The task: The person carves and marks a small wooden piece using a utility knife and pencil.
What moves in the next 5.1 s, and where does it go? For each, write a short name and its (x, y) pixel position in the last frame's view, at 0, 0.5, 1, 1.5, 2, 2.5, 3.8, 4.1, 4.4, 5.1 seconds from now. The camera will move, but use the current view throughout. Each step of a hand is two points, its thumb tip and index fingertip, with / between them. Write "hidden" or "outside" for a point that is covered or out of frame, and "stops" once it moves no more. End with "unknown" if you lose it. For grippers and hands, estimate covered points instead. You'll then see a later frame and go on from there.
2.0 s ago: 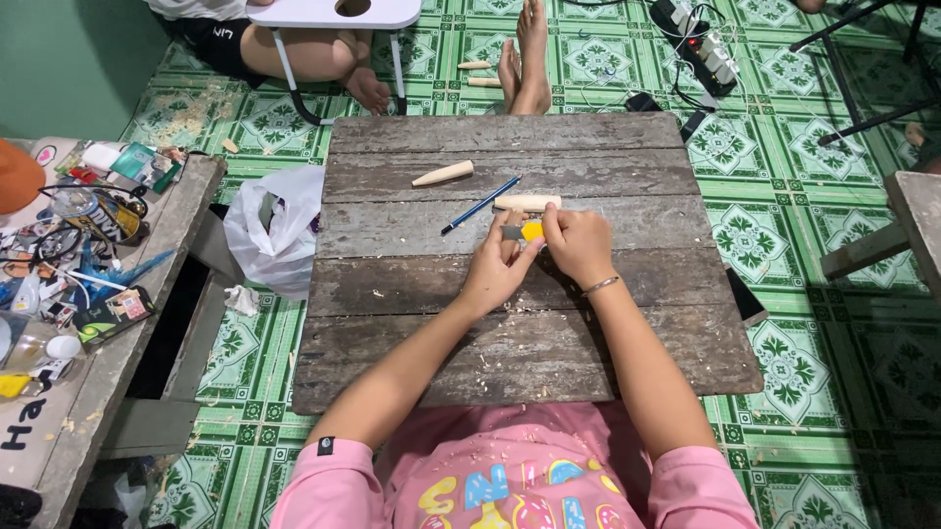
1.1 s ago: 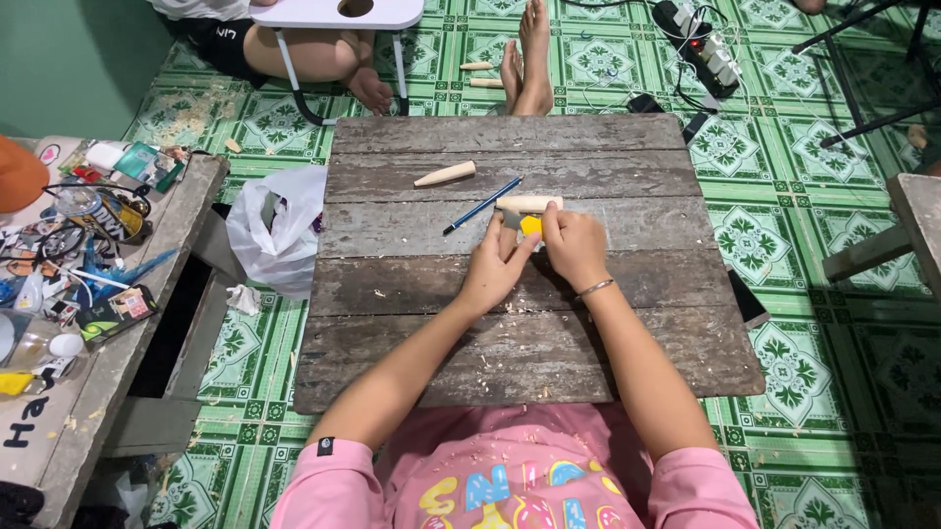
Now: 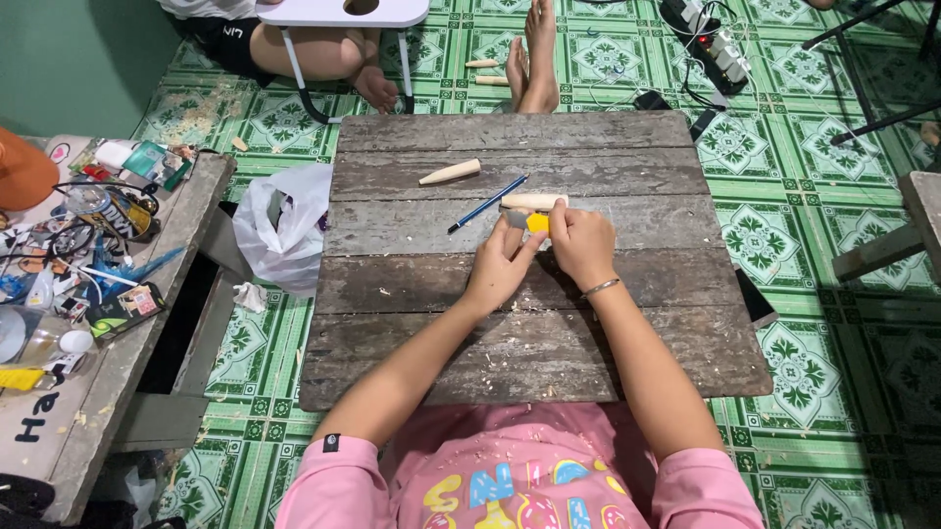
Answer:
yellow utility knife: (541, 223) (542, 226) (542, 224) (539, 226) (545, 232) (537, 237) (543, 220) (575, 192) (544, 211) (527, 228)
small tapered wooden piece: (513, 237) (516, 238) (512, 235) (514, 238) (514, 229) (512, 224) (510, 223) (496, 232) (501, 220) (510, 212)
left hand: (542, 234)/(525, 209) (548, 233)/(529, 208) (546, 232)/(529, 199) (551, 237)/(533, 227) (549, 248)/(526, 217) (544, 250)/(522, 198) (540, 229)/(513, 188) (497, 220)/(513, 214) (497, 207)/(499, 187) (536, 237)/(510, 183)
right hand: (557, 203)/(562, 239) (558, 204)/(564, 239) (556, 203)/(560, 238) (556, 204)/(564, 240) (553, 207)/(570, 240) (545, 215)/(562, 243) (562, 199)/(561, 228) (595, 176)/(580, 212) (560, 193)/(558, 217) (542, 207)/(545, 230)

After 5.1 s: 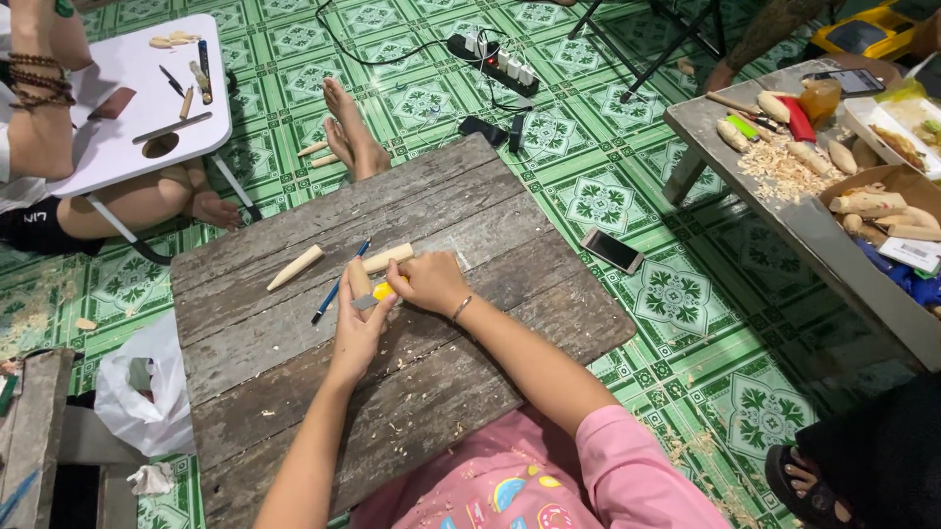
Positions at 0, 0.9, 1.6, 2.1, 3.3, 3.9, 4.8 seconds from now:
left hand: (393, 296)/(350, 259) (385, 286)/(365, 266) (403, 295)/(360, 266) (391, 290)/(356, 268) (394, 295)/(347, 262) (396, 297)/(351, 262) (396, 288)/(370, 266)

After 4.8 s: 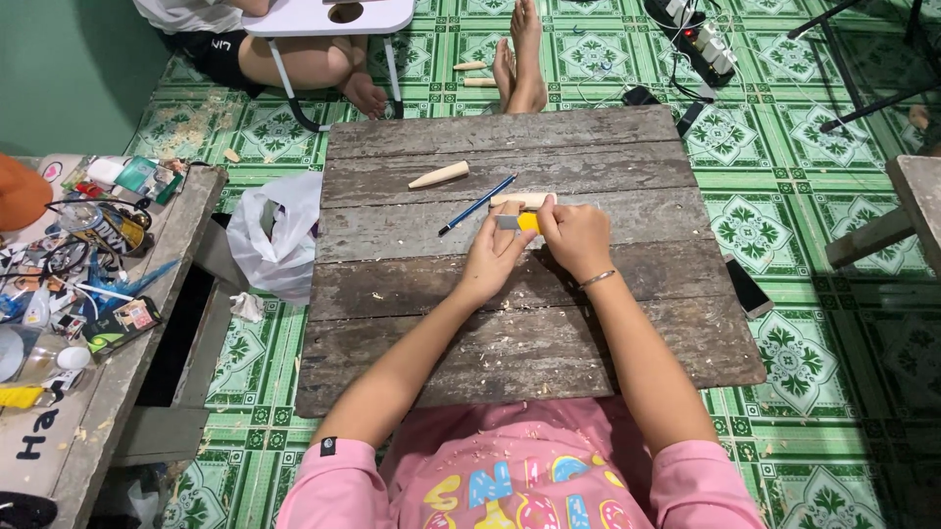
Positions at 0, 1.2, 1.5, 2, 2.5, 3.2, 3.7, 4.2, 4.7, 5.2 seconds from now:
yellow utility knife: (531, 222) (526, 236) (526, 230) (529, 233) (532, 234) (545, 208) (535, 233) (522, 229) (521, 238) (514, 230)
left hand: (536, 233)/(516, 201) (536, 244)/(512, 193) (533, 242)/(513, 195) (536, 246)/(515, 198) (533, 241)/(511, 201) (541, 249)/(522, 216) (536, 243)/(511, 193) (530, 239)/(515, 207) (535, 247)/(514, 193) (527, 238)/(498, 193)
right hand: (545, 201)/(557, 234) (535, 216)/(552, 240) (539, 211)/(553, 237) (539, 209)/(555, 236) (538, 212)/(556, 239) (557, 188)/(565, 223) (539, 211)/(556, 235) (538, 211)/(543, 228) (528, 214)/(535, 234) (526, 211)/(531, 224)

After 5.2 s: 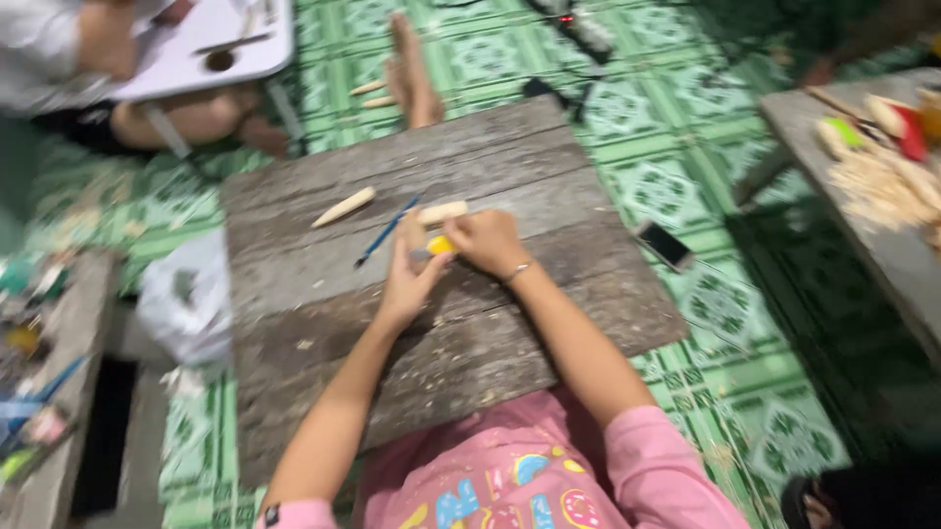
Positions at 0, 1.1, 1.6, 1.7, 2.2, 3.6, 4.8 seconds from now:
yellow utility knife: (443, 244) (448, 224) (447, 224) (446, 235) stops
left hand: (453, 250)/(416, 212) (448, 233)/(420, 207) (453, 235)/(426, 208) (454, 248)/(418, 210) (453, 251)/(416, 211) (454, 242)/(423, 206) (461, 244)/(437, 219)
right hand: (449, 223)/(458, 234) (456, 205)/(471, 234) stops

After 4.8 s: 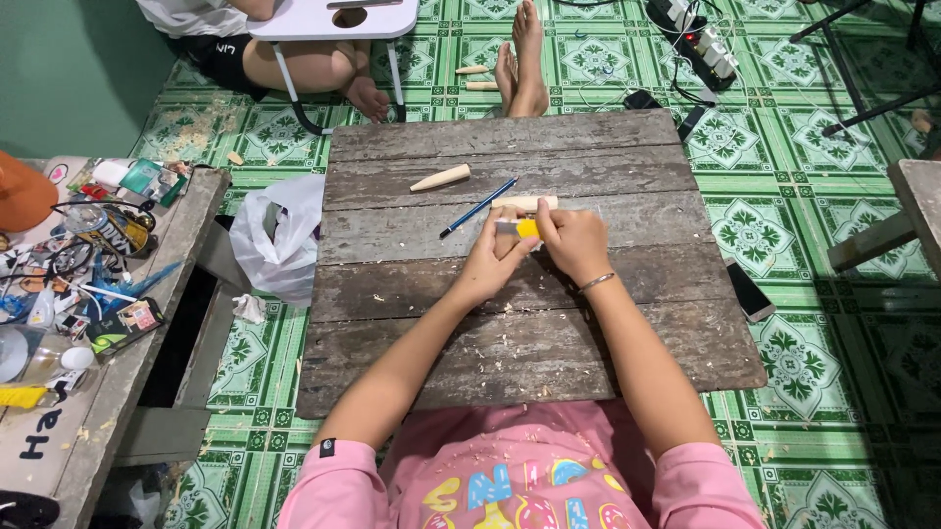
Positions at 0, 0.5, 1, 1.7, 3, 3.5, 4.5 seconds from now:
yellow utility knife: (529, 228) (556, 204) (591, 190) (556, 203) (527, 219) (526, 215) (527, 231)
left hand: (541, 241)/(522, 211) (525, 234)/(518, 217) (534, 243)/(541, 228) (504, 221)/(516, 198) (526, 229)/(519, 210) (528, 223)/(517, 200) (535, 242)/(523, 224)
right hand: (537, 204)/(549, 238) (569, 182)/(558, 227) (612, 164)/(572, 184) (564, 182)/(559, 223) (545, 204)/(553, 234) (544, 200)/(549, 229) (540, 208)/(553, 239)

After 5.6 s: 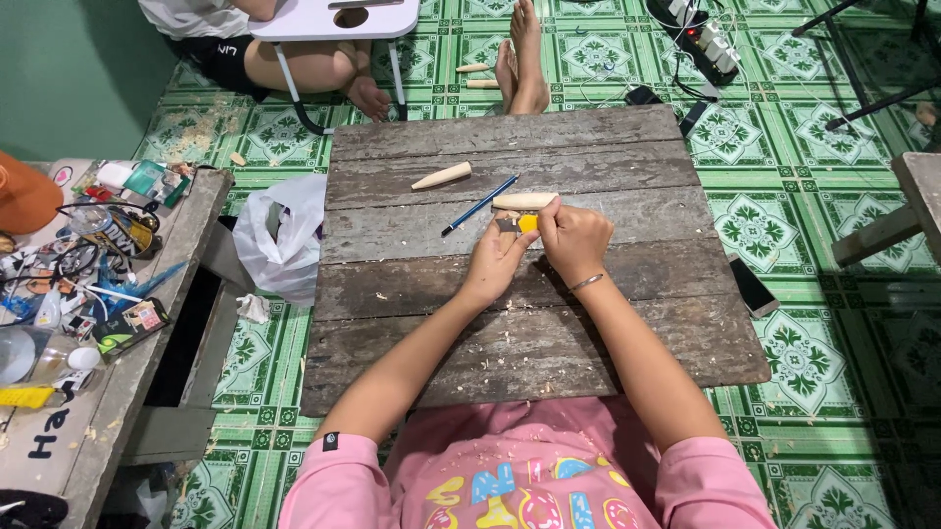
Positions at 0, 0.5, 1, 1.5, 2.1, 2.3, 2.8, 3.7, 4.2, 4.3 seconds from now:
yellow utility knife: (531, 223) (556, 207) (531, 229) (531, 225) (595, 188) (612, 173) (669, 164) (527, 220) stops
small tapered wooden piece: (506, 235) (506, 233) (511, 241) (507, 238) (500, 233) (504, 254) (534, 290) (481, 225) stops
left hand: (534, 232)/(522, 211) (539, 234)/(521, 227) (539, 242)/(529, 227) (542, 233)/(536, 220) (514, 233)/(512, 225) (512, 252)/(514, 245) (559, 298)/(563, 275) (516, 235)/(498, 218) (510, 224)/(503, 217) (512, 227)/(503, 217)
right hand: (554, 201)/(558, 237) (576, 186)/(575, 223) (543, 205)/(557, 238) (550, 201)/(553, 236) (616, 170)/(593, 204) (622, 159)/(611, 182) (640, 163)/(655, 172) (516, 229)/(525, 202) (512, 236)/(511, 205) (516, 231)/(514, 200)

